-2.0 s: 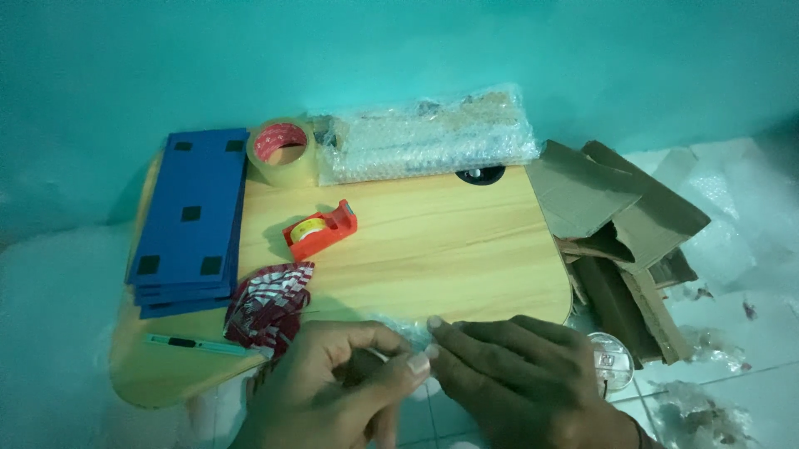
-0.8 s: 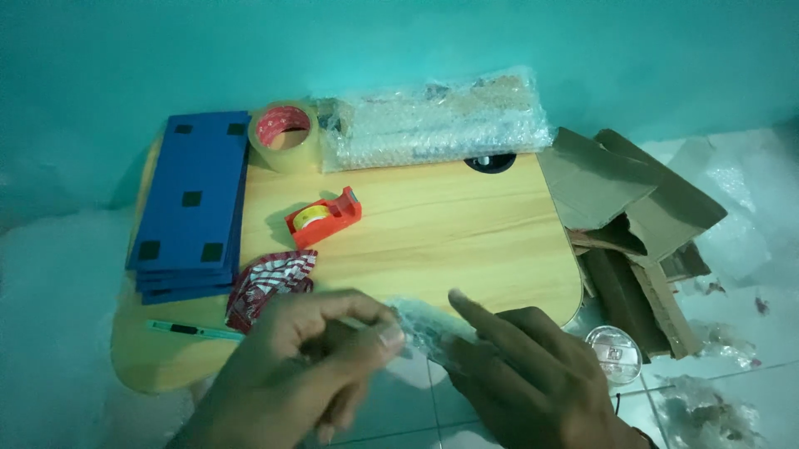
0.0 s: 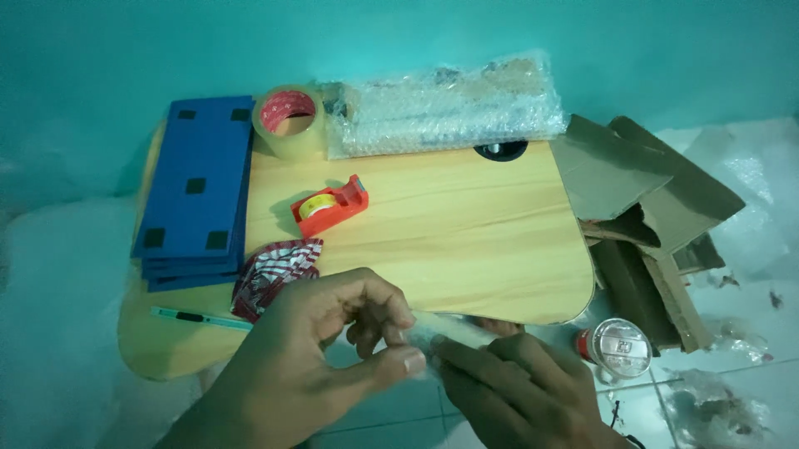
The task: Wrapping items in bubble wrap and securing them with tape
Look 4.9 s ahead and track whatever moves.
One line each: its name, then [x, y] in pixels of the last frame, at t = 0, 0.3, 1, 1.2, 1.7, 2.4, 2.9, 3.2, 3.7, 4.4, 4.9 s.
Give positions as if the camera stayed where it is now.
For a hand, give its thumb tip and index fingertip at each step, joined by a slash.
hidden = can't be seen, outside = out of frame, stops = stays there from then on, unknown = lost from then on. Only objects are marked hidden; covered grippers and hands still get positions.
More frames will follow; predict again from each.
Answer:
bubble-wrapped flat package: [442, 337] [432, 341] [423, 337] [419, 339] [426, 337] [422, 326] [452, 329] [459, 345] [463, 357] [467, 351] [469, 340]
left hand: [415, 369]/[407, 337] [415, 385]/[411, 287] [421, 379]/[420, 397] [419, 378]/[414, 395] [429, 368]/[416, 394] [410, 372]/[431, 354] [428, 345]/[437, 339] [435, 299]/[447, 293] [446, 263]/[457, 261] [452, 282]/[445, 250] [445, 288]/[434, 241]
right hand: [455, 380]/[447, 375] [460, 385]/[451, 374] [456, 390]/[441, 367] [458, 400]/[439, 350] [456, 397]/[438, 374] [455, 366]/[449, 354] [454, 354]/[495, 322] [454, 305]/[492, 283] [470, 260]/[506, 262] [488, 243]/[500, 235] [487, 229]/[505, 211]

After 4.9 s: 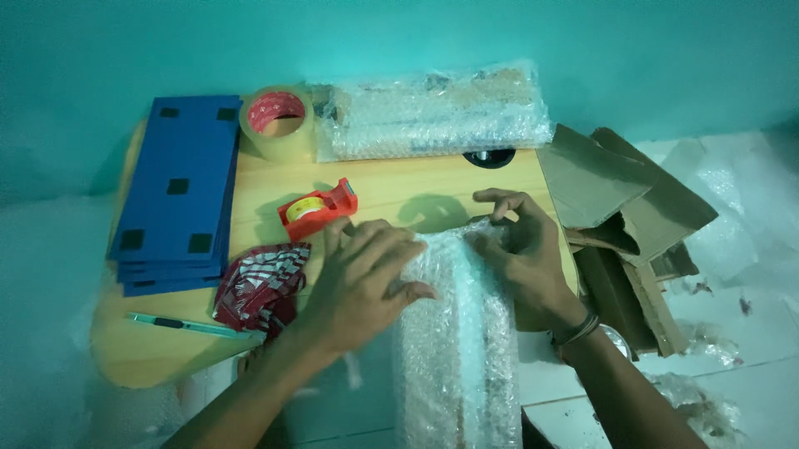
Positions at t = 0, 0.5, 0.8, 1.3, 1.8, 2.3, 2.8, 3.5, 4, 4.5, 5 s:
bubble-wrapped flat package: [457, 343] [463, 311] [463, 316] [463, 316] [463, 316] [463, 316] [463, 316] [463, 316] [463, 316] [463, 316] [460, 308]
red tape dispenser: [317, 211] [317, 211] [340, 223] [378, 250] [382, 253] [393, 258] [366, 242] [341, 219] stops
left hand: [434, 291]/[425, 244] [338, 238]/[295, 175] [333, 246]/[330, 208] [356, 276]/[378, 230] [353, 272]/[365, 224] [363, 274]/[374, 230] [351, 268]/[345, 219] [341, 238]/[316, 156] [473, 279]/[478, 258] [462, 238]/[467, 235] [443, 270]/[409, 211]
right hand: [477, 233]/[494, 216] [488, 197]/[509, 168] [478, 191]/[479, 180] [409, 272]/[417, 262] [461, 277]/[485, 286] [452, 278]/[491, 283] [545, 254]/[530, 267] [487, 258]/[483, 236] [478, 270]/[564, 183] [503, 270]/[529, 210] [491, 238]/[511, 217]

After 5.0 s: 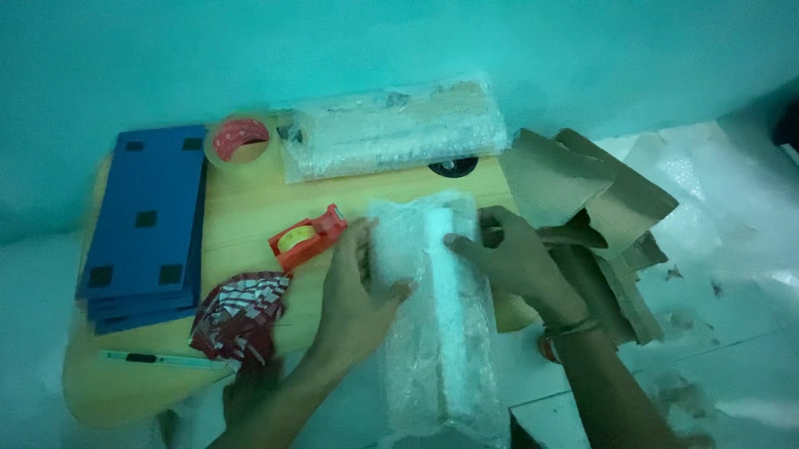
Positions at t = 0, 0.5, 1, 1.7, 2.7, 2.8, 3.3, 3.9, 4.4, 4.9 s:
bubble-wrapped flat package: [433, 316] [441, 305] [442, 315] [402, 318] [390, 327] [390, 325] [403, 330] [416, 331] [414, 334] [411, 365]
left hand: [410, 280]/[372, 225] [406, 325]/[343, 236] [420, 337]/[401, 300] [453, 353]/[455, 385] [438, 357]/[441, 386] [438, 357]/[427, 384] [436, 374]/[444, 383] [434, 352]/[438, 368] [432, 356]/[404, 391] [358, 327]/[321, 277]
right hand: [455, 244]/[475, 220] [491, 284]/[497, 227] [487, 310]/[492, 271] [447, 364]/[460, 335] [447, 387]/[435, 327] [444, 393]/[436, 339] [446, 370]/[497, 336] [462, 352]/[507, 323] [481, 349]/[534, 322] [483, 311]/[493, 277]

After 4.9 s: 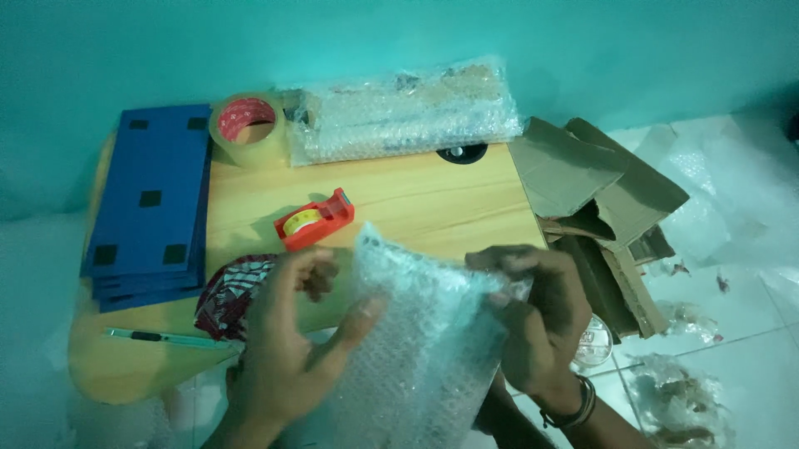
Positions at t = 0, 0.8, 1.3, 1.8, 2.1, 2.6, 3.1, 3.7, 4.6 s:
bubble-wrapped flat package: [422, 349] [414, 330] [433, 298] [446, 274] [459, 242] [416, 254] [404, 260] [396, 258] [404, 84]
left hand: [372, 308]/[336, 258] [381, 287]/[391, 294] [394, 321]/[395, 307] [384, 340]/[382, 288] [332, 350]/[322, 296] [343, 305]/[318, 262] [331, 305]/[310, 263] [313, 308]/[290, 257] [350, 147]/[310, 84]
right hand: [497, 298]/[509, 264] [451, 286]/[457, 261] [480, 244]/[477, 243] [480, 253]/[496, 226] [517, 236]/[525, 216] [544, 238]/[626, 207] [425, 299]/[419, 230] [503, 244]/[509, 216] [472, 141]/[505, 66]

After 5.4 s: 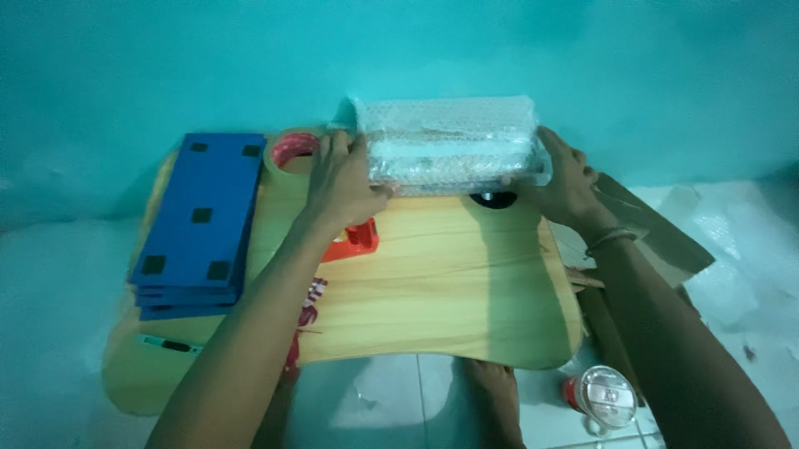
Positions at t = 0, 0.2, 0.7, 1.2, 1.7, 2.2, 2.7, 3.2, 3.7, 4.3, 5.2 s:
bubble-wrapped flat package: [449, 140] [438, 148] [376, 188] stops
loose bubble wrap sheet: hidden hidden [5, 405] [5, 405] outside outside outside outside outside [110, 292] [375, 269]
left hand: [389, 186]/[364, 135] [385, 183]/[357, 107] [85, 187]/[53, 175] [36, 308]/[20, 311] [15, 356]/outside outside [41, 383]/[28, 357] [97, 426]/[88, 406] [105, 342]/[79, 225] [127, 268]/[163, 301] [227, 217]/[237, 208]
right hand: [506, 184]/[539, 125] [511, 153]/[563, 89] [204, 180]/[217, 161] [90, 320]/[105, 260] [62, 292]/[80, 273] outside/[25, 190] outside/[15, 115] [32, 69]/[70, 54] [104, 100]/[53, 1] [346, 137]/[382, 56] [570, 185]/[560, 177]

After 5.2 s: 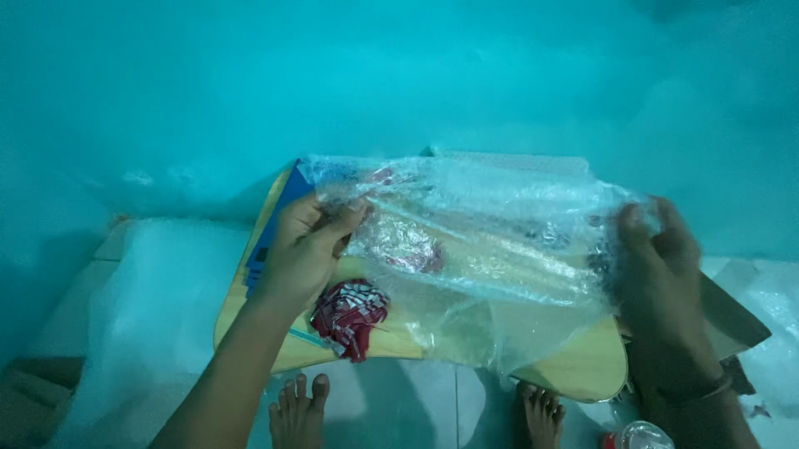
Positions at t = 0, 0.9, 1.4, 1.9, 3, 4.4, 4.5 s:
loose bubble wrap sheet: [481, 249] [529, 264] [525, 261] [545, 266] [514, 286] [453, 319] [448, 316]
left hand: [358, 211]/[363, 207] [404, 255]/[407, 281] [414, 242]/[424, 235] [409, 262]/[422, 241] [441, 298]/[444, 284] [320, 386]/[317, 377] [328, 387]/[307, 384]
right hand: [628, 218]/[618, 212] [707, 198]/[697, 201] [700, 275]/[712, 260] unknown

